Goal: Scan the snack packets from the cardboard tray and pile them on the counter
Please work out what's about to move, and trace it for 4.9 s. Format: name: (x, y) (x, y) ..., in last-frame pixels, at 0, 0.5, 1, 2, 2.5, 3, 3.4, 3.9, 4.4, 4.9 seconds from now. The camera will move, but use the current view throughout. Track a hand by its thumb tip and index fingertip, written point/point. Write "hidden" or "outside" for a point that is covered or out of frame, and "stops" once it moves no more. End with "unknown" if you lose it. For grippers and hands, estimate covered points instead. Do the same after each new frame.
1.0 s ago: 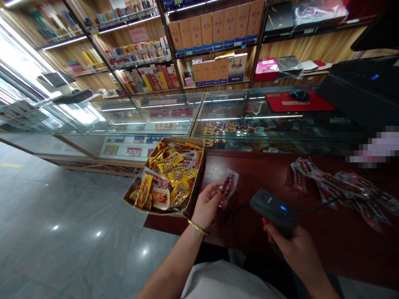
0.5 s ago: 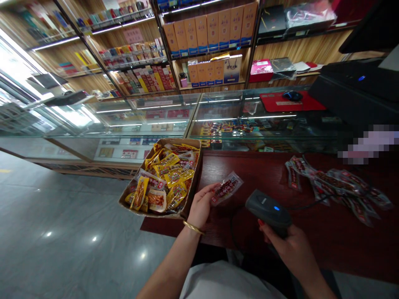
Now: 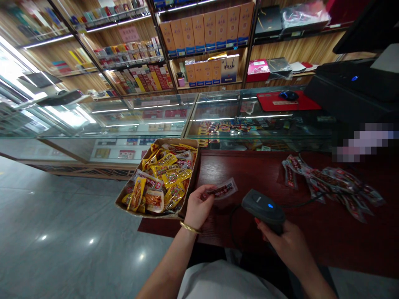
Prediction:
handheld barcode scanner: (264, 209) (264, 208) (266, 208) (286, 215) (264, 208) (268, 209) (270, 210) (259, 211) stops
clear dark-red snack packet: hidden hidden hidden hidden hidden hidden (203, 180) (222, 192) (226, 190) (224, 187)
left hand: (214, 196)/(217, 188) (215, 197)/(218, 191) (219, 193)/(222, 184) (272, 180)/(280, 172) (171, 148)/(173, 149) (171, 148)/(172, 148) (199, 180)/(204, 176) (209, 197)/(217, 191) (214, 193)/(222, 189) (213, 191)/(220, 186)
right hand: (258, 222)/(257, 224) (258, 221)/(257, 223) (261, 219)/(260, 223) (274, 225)/(275, 235) (256, 222)/(255, 224) (260, 221)/(259, 223) (261, 222)/(260, 226) (256, 224)/(253, 223) (255, 221)/(253, 222) (256, 221)/(254, 222)

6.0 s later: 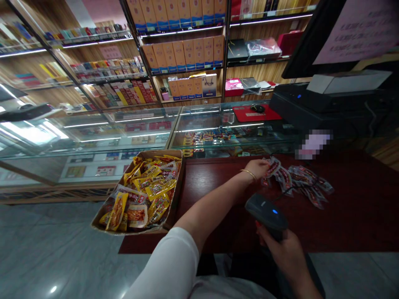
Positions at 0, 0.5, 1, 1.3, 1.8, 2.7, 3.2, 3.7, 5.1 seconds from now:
handheld barcode scanner: (267, 213) (254, 211) (246, 211) (246, 210) (245, 211) (243, 210) (242, 208) (246, 207) (239, 212)
yellow-backed packet of red strips: hidden hidden hidden (162, 154) (198, 186) (170, 198) (152, 198) (156, 194) (156, 194)
left hand: (270, 167)/(273, 168) (227, 162)/(230, 160) (166, 160)/(164, 160) (158, 160)/(157, 161) (197, 191)/(197, 191) (161, 185)/(187, 197) (161, 197)/(151, 194) (170, 166)/(169, 168) (195, 196)/(197, 188)
right hand: (257, 225)/(257, 230) (248, 224)/(250, 230) (240, 225)/(241, 227) (240, 223)/(241, 227) (241, 224)/(240, 227) (236, 223)/(239, 230) (236, 221)/(239, 227) (240, 220)/(241, 224) (235, 225)/(234, 227)

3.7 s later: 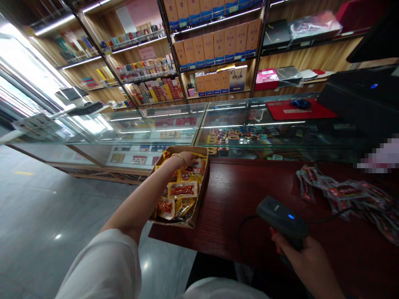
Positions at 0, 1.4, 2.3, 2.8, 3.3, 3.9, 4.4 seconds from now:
handheld barcode scanner: (282, 219) (274, 225) (267, 227) (272, 228) (330, 248) (280, 223) (276, 220)
clear dark-red snack packet: hidden (228, 194) (226, 189) (234, 186) (356, 181) (398, 256) (398, 256)
left hand: (196, 162)/(195, 163) (223, 197)/(224, 189) (206, 183)/(226, 181) (234, 193)/(232, 182) (340, 176)/(344, 174) (220, 160)/(225, 160) (200, 166)/(199, 163)
right hand: (273, 233)/(274, 238) (269, 238)/(266, 239) (264, 241)/(260, 240) (269, 242)/(264, 240) (309, 257)/(305, 258) (273, 236)/(273, 243) (270, 233)/(271, 240)

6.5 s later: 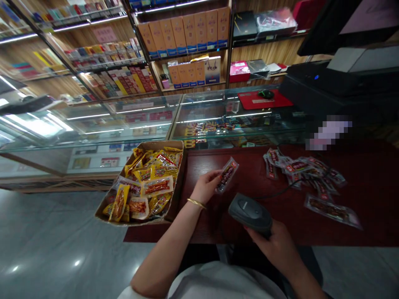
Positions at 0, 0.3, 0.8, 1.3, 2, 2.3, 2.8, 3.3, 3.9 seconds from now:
handheld barcode scanner: (251, 214) (278, 219) (269, 213) (248, 209) (247, 206) (248, 207) (246, 207) stops
clear dark-red snack packet: (227, 175) (294, 177) (301, 193) stops
red and yellow square snack packet: hidden hidden hidden hidden (161, 155) (156, 154) (202, 172) (195, 177) (196, 178)
left hand: (226, 176)/(227, 172) (290, 179)/(292, 175) (245, 167)/(252, 165) (167, 165)/(166, 159) (152, 153)/(154, 146) (143, 153)/(146, 143) (197, 179)/(196, 175) (199, 182)/(200, 178) (196, 184)/(201, 183)
right hand: (247, 225)/(242, 219) (268, 231)/(266, 231) (259, 226)/(258, 227) (240, 222)/(241, 224) (241, 222)/(242, 225) (242, 223)/(244, 229) (239, 219)/(240, 223) (241, 218)/(240, 219) (241, 220)/(240, 220)

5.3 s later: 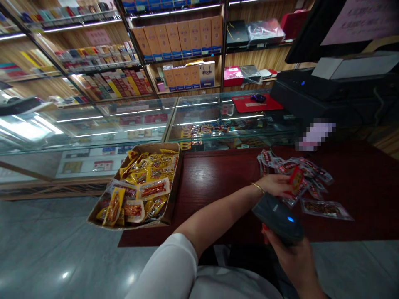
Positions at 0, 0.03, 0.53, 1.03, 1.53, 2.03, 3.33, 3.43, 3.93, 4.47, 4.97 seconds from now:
handheld barcode scanner: (279, 218) (282, 220) (255, 208) (246, 207) (244, 206) (242, 204) (240, 206) (240, 206) (243, 205) (243, 201) (248, 202)
red and yellow square snack packet: (295, 180) (300, 179) (295, 192) stops
clear dark-red snack packet: hidden hidden hidden hidden hidden hidden (130, 169) (131, 169) (193, 185) (201, 186) (209, 185)
left hand: (296, 189)/(297, 183) (300, 189)/(303, 182) (181, 162)/(187, 160) (167, 166)/(167, 160) (150, 155)/(148, 149) (145, 189)/(146, 173) (130, 171)/(127, 171) (125, 170)/(123, 171) (185, 185)/(187, 184) (194, 191)/(195, 191) (203, 183)/(202, 185)
right hand: (265, 229)/(264, 231) (266, 230)/(266, 232) (245, 223)/(245, 224) (238, 222)/(239, 224) (237, 220)/(238, 223) (236, 218)/(236, 221) (233, 220)/(235, 223) (234, 220)/(235, 223) (236, 218)/(236, 220) (237, 213)/(237, 218) (241, 214)/(241, 218)

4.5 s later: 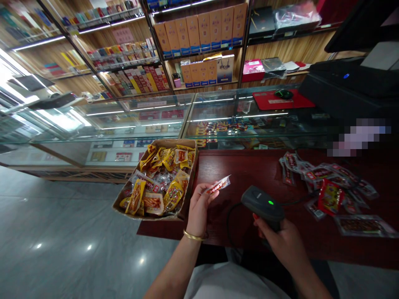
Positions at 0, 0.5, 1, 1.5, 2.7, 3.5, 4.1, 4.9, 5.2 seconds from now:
handheld barcode scanner: (263, 206) (268, 207) (302, 220) (281, 214) (259, 211) (251, 213) (251, 214) (253, 214) (255, 215)
clear dark-red snack packet: (219, 185) (225, 185) (327, 181) hidden hidden hidden hidden hidden hidden
clear dark-red snack packet: hidden hidden hidden hidden (188, 170) (209, 181) (210, 178) (212, 178) (214, 177)
left hand: (211, 190)/(211, 189) (219, 182)/(218, 184) (331, 184)/(321, 179) (227, 175)/(232, 169) (167, 172)/(166, 173) (199, 184)/(202, 181) (200, 184)/(202, 181) stops
right hand: (256, 218)/(255, 222) (260, 219)/(259, 223) (282, 229)/(282, 235) (268, 229)/(268, 231) (251, 225)/(253, 231) (246, 226)/(245, 229) (247, 227)/(246, 233) (249, 227)/(248, 229) (250, 227)/(249, 232)

